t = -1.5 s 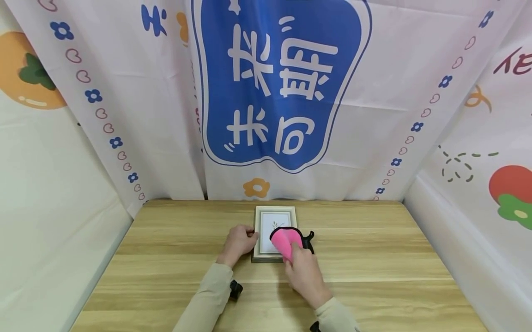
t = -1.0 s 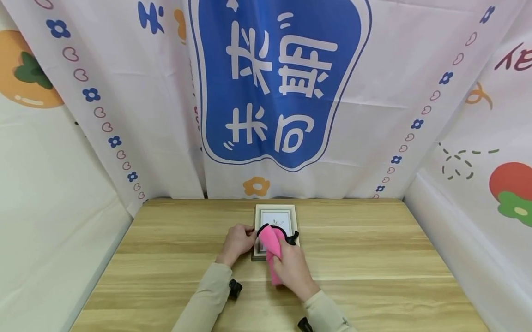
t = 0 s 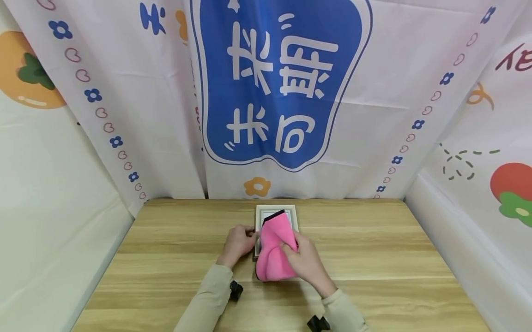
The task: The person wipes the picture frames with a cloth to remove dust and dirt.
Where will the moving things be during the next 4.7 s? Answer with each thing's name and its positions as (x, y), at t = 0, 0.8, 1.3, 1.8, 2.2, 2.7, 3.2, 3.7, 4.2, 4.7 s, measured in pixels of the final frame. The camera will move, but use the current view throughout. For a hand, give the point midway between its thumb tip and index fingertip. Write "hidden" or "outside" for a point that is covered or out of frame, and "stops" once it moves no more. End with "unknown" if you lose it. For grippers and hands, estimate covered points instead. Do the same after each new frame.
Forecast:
pink cloth with black trim: (275, 246) (305, 243) (302, 258) (295, 260) (284, 260) (266, 261) (263, 260) (312, 244) (307, 239) (285, 250)
right hand: (273, 241) (305, 254) (291, 269) (283, 272) (273, 271) (255, 271) (260, 272) (312, 241) (306, 251) (280, 265)

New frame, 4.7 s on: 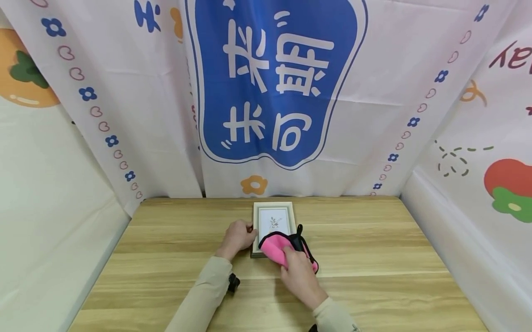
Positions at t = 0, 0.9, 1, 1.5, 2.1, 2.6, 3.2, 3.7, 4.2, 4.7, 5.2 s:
pink cloth with black trim: (283, 248) (269, 245) (269, 244) (265, 240) (260, 237) (265, 255) (280, 270) (277, 272) (278, 272) (279, 271) (283, 270)
cream picture frame: (274, 229) (275, 227) (275, 226) (276, 222) stops
left hand: (249, 227) (249, 225) (249, 223) (249, 221) (247, 217) (241, 221) (239, 236) (242, 248) (243, 251) (253, 262) (261, 274)
right hand: (277, 263) (263, 257) (262, 256) (260, 252) (256, 250) (266, 238) (289, 255) (287, 265) (295, 247) (289, 219) (286, 218)

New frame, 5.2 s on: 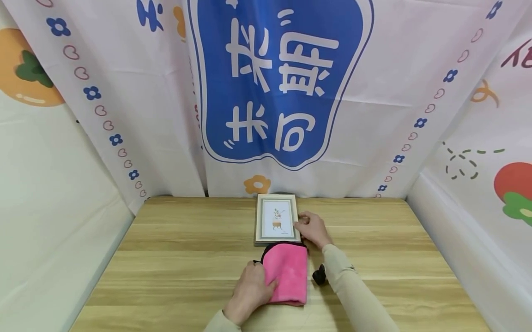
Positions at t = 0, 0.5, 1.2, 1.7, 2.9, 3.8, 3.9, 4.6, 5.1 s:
pink cloth with black trim: (284, 272) (276, 269) (227, 213) (237, 194) (253, 200) (251, 216) (251, 218) (237, 223) (229, 192)
left hand: (262, 275) (257, 263) (224, 219) (230, 207) (247, 209) (245, 226) (245, 228) (227, 224) (218, 204)

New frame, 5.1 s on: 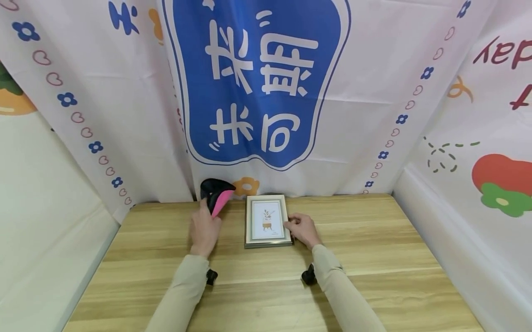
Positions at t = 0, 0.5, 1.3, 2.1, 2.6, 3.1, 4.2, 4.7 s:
pink cloth with black trim: (217, 196) (240, 197) (242, 201) (242, 210) (241, 220) (241, 229) (227, 206) (244, 194)
left hand: (206, 208) (231, 204) (236, 209) (235, 217) (234, 229) (233, 238) (218, 209) (235, 198)

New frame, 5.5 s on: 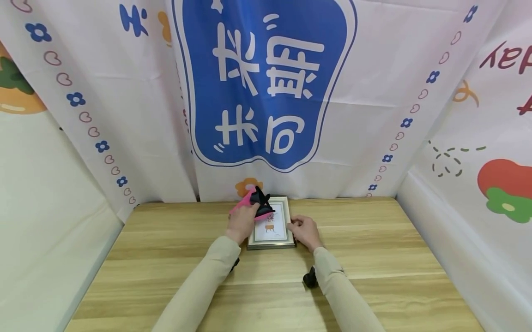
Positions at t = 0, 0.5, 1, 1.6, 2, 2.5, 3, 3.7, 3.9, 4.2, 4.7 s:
pink cloth with black trim: (257, 204) (257, 207) (258, 214) (258, 227) (256, 233) (254, 235) (241, 213) (247, 193) (254, 198) (258, 202) (257, 208)
left hand: (249, 212) (248, 213) (246, 221) (245, 235) (243, 242) (240, 239) (229, 219) (239, 199) (249, 203) (251, 210) (252, 216)

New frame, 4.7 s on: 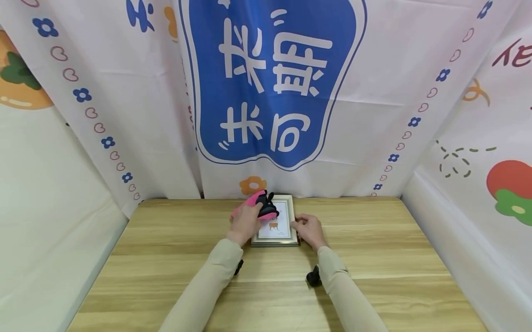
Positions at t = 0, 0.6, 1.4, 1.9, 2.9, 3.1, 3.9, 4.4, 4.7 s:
pink cloth with black trim: (261, 206) (260, 215) (260, 227) (257, 229) (253, 191) (260, 192) (267, 198) (277, 198) (285, 199)
left hand: (255, 214) (251, 224) (250, 235) (245, 235) (244, 201) (254, 202) (263, 207) (269, 208) (274, 209)

